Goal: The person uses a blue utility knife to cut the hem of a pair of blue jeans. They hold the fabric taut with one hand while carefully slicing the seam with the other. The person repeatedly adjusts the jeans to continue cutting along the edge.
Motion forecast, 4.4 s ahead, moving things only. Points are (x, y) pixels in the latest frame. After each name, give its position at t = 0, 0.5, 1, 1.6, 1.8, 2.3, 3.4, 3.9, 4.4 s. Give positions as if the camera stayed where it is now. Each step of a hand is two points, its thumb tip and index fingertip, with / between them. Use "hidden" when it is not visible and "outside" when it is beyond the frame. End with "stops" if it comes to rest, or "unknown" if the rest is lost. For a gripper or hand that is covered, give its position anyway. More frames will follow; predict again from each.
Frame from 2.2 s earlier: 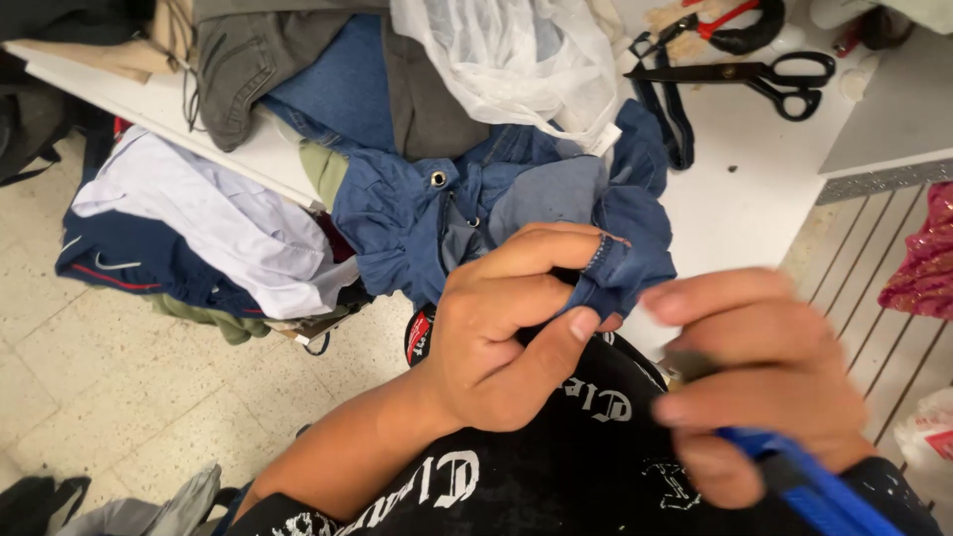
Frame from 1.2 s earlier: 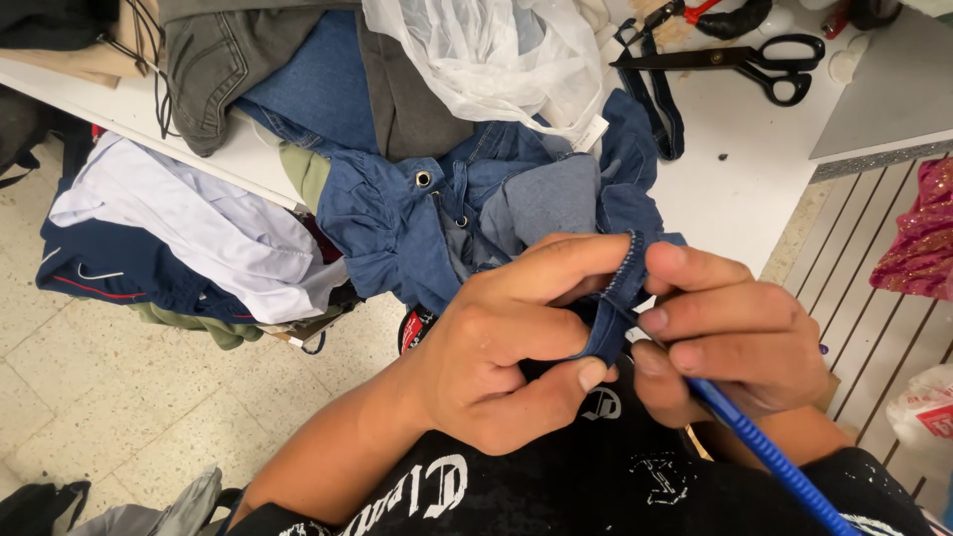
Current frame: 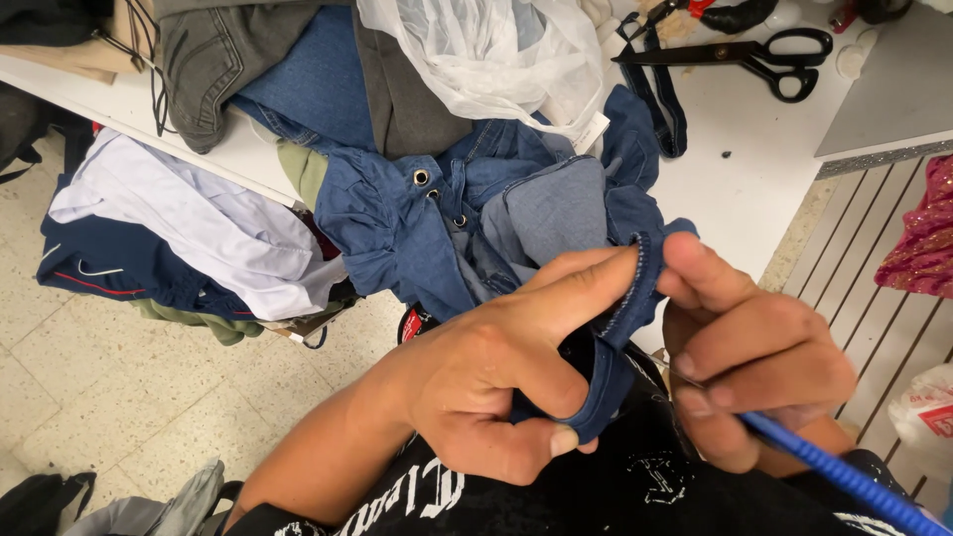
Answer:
blue utility knife: (826, 466) (800, 474) (705, 357) (725, 293) (733, 304) (760, 328) (739, 379) (720, 387) (728, 386)
blue jeans with gathered waist: (488, 216) (487, 216) (479, 210) (481, 218) (480, 216) (478, 199) (492, 204) stops
left hand: (568, 437)/(583, 443) (555, 439)/(583, 447) (560, 231)/(613, 149) (548, 299)/(554, 282) (557, 296)/(558, 280) (579, 226)/(584, 223) (604, 240)/(614, 242) (600, 247)/(603, 248) (605, 252)/(610, 259)
right hand: (696, 393)/(714, 405) (673, 405)/(684, 411) (570, 277)/(621, 265) (585, 233)/(628, 214) (577, 237)/(626, 223) (595, 277)/(638, 234) (667, 285)/(691, 273) (647, 276)/(666, 274) (648, 286)/(667, 278)

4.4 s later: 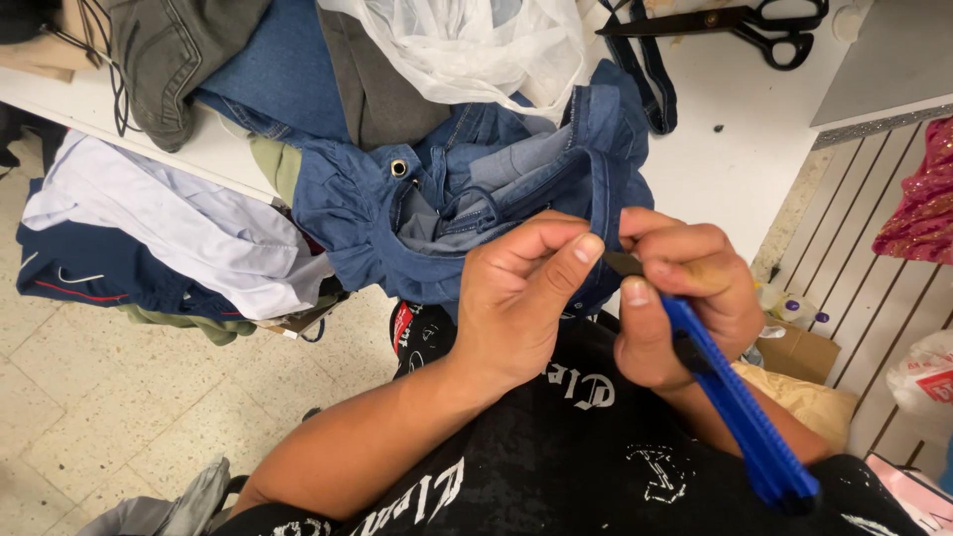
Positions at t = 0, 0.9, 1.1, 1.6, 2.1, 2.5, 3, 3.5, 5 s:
blue utility knife: (722, 384) (793, 296) (808, 287) (771, 372) (757, 384) (770, 403) (805, 398) (787, 409) (773, 337)
left hand: (592, 245)/(597, 251) (578, 273)/(569, 233) (575, 302)/(606, 316) (607, 295)/(620, 235) (615, 298)/(644, 235) (622, 304)/(651, 238) (615, 319)/(653, 256) (602, 315)/(643, 252) (571, 260)/(546, 278)
right hand: (637, 280)/(657, 271) (630, 267)/(641, 249) (626, 288)/(632, 273) (650, 289)/(660, 261) (654, 285)/(672, 278) (661, 295)/(681, 293) (662, 311)/(676, 308) (650, 319)/(660, 315) (593, 256)/(634, 253)

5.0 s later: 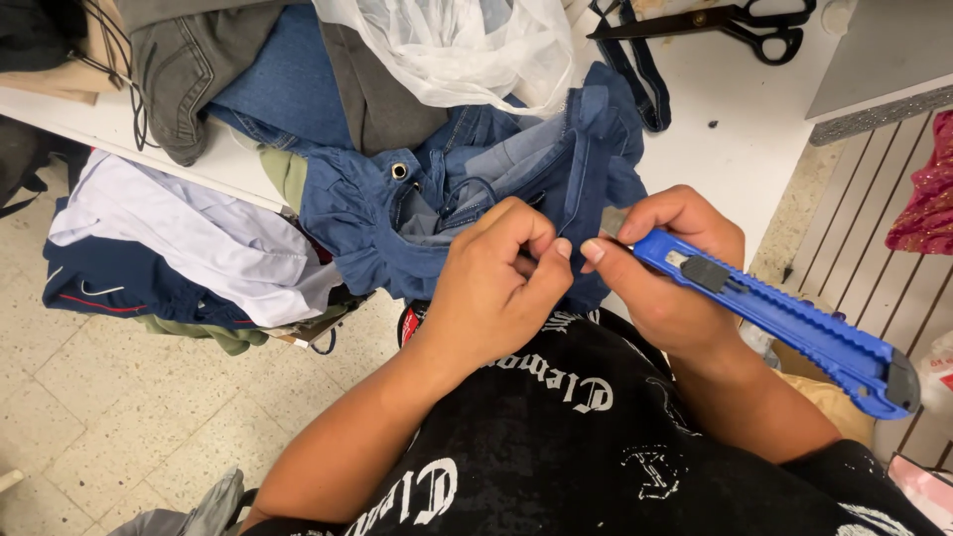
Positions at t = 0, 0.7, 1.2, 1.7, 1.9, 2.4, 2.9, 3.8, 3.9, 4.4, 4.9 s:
blue utility knife: (762, 313) (761, 412) (730, 382) (746, 393) (738, 396) (768, 416) (784, 431) (744, 321) (746, 322) (783, 432) (729, 394)
left hand: (562, 246)/(539, 264) (577, 236)/(558, 260) (588, 260)/(547, 288) (587, 279)/(570, 309) (583, 281)/(572, 310) (581, 316)/(539, 336) (568, 318)/(538, 336) (567, 254)/(546, 298) (564, 253)/(534, 296) (574, 239)/(554, 277) (583, 262)/(601, 300)
right hand: (586, 243)/(624, 238) (660, 339)/(638, 313) (635, 310)/(670, 296) (629, 312)/(657, 310) (623, 311)/(647, 314) (656, 347)/(681, 343) (644, 340)/(667, 345) (581, 263)/(626, 249) (581, 265)/(626, 251) (715, 400)/(703, 341) (643, 326)/(671, 317)

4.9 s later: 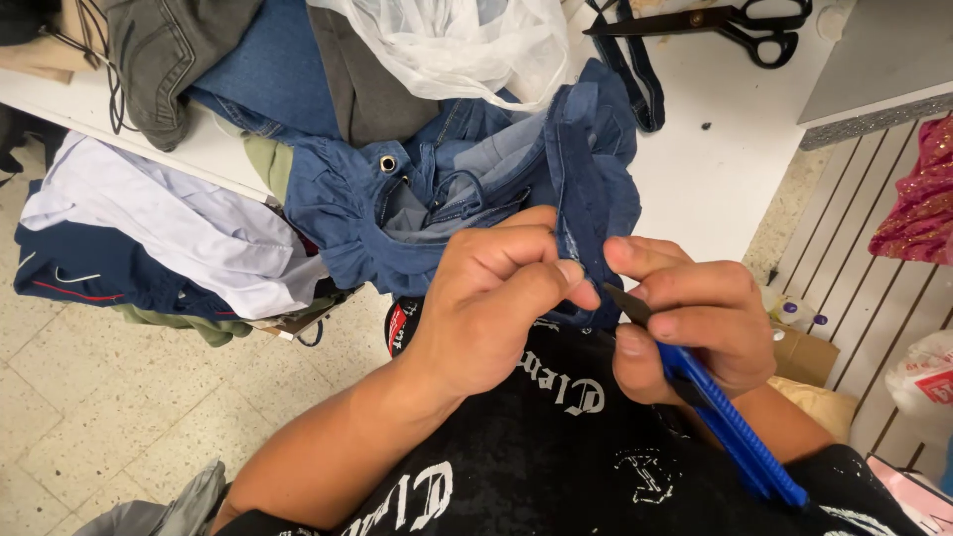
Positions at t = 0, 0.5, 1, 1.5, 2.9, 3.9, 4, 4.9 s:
blue utility knife: (715, 405) (727, 405) (737, 412) (715, 422) (734, 418) (716, 324) (714, 325) (836, 441)
left hand: (573, 266)/(589, 305) (586, 285)/(594, 311) (587, 296)/(598, 325) (586, 305)/(568, 337) (568, 311)/(534, 338) (564, 280)/(537, 288) (554, 266)/(535, 286) (562, 285)/(519, 319)
right hand: (631, 333)/(660, 325) (632, 327)/(660, 313) (635, 337)/(657, 323) (623, 332)/(642, 325) (628, 343)/(629, 344) (563, 244)/(586, 243) (570, 243)/(589, 242) (711, 375)/(663, 344)

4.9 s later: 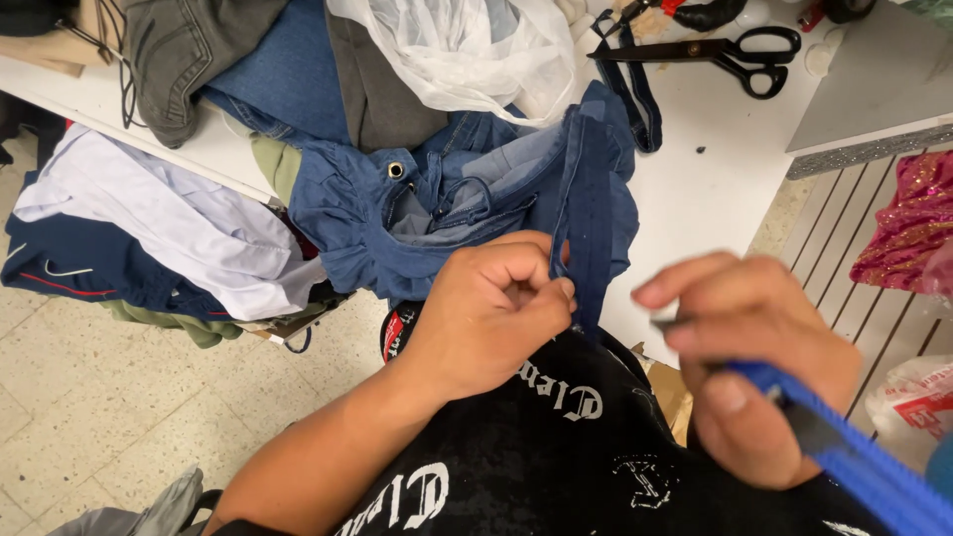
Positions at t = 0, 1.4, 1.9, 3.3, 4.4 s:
blue utility knife: (834, 439) (729, 414) (753, 443) (740, 360) (714, 429)
left hand: (569, 290)/(527, 320) (579, 298)/(560, 330) (582, 302)/(541, 337) (562, 262)/(609, 244) (595, 283)/(598, 312)
right hand: (715, 376)/(668, 346) (622, 337)/(657, 320) (641, 361)/(664, 363) (593, 277)/(629, 260) (638, 335)/(679, 325)

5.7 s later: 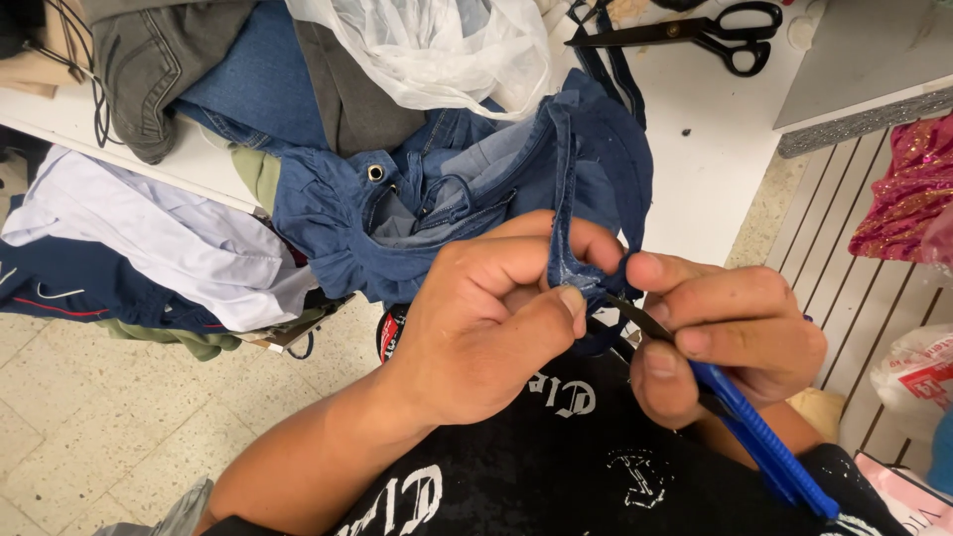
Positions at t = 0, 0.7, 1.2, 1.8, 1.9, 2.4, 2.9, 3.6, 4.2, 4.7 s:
blue utility knife: (737, 409) (734, 397) (727, 391) (759, 411) (807, 397) (744, 365) (759, 352) (774, 344) (731, 445) (716, 420)
left hand: (570, 303)/(578, 336) (573, 298)/(586, 330) (575, 298)/(577, 336) (566, 316)/(605, 318) (558, 303)/(582, 324) (543, 271)/(551, 302) (550, 266)/(599, 251) (572, 254)/(576, 287) (567, 254)/(588, 293) (584, 284)/(602, 321)
right hand: (668, 349)/(692, 339) (667, 333)/(689, 319) (643, 329)/(673, 309) (638, 338)/(636, 332) (701, 351)/(701, 341) (591, 277)/(652, 261) (595, 283)/(657, 259) (609, 283)/(678, 249) (646, 414)/(648, 371) (643, 347)/(707, 332)

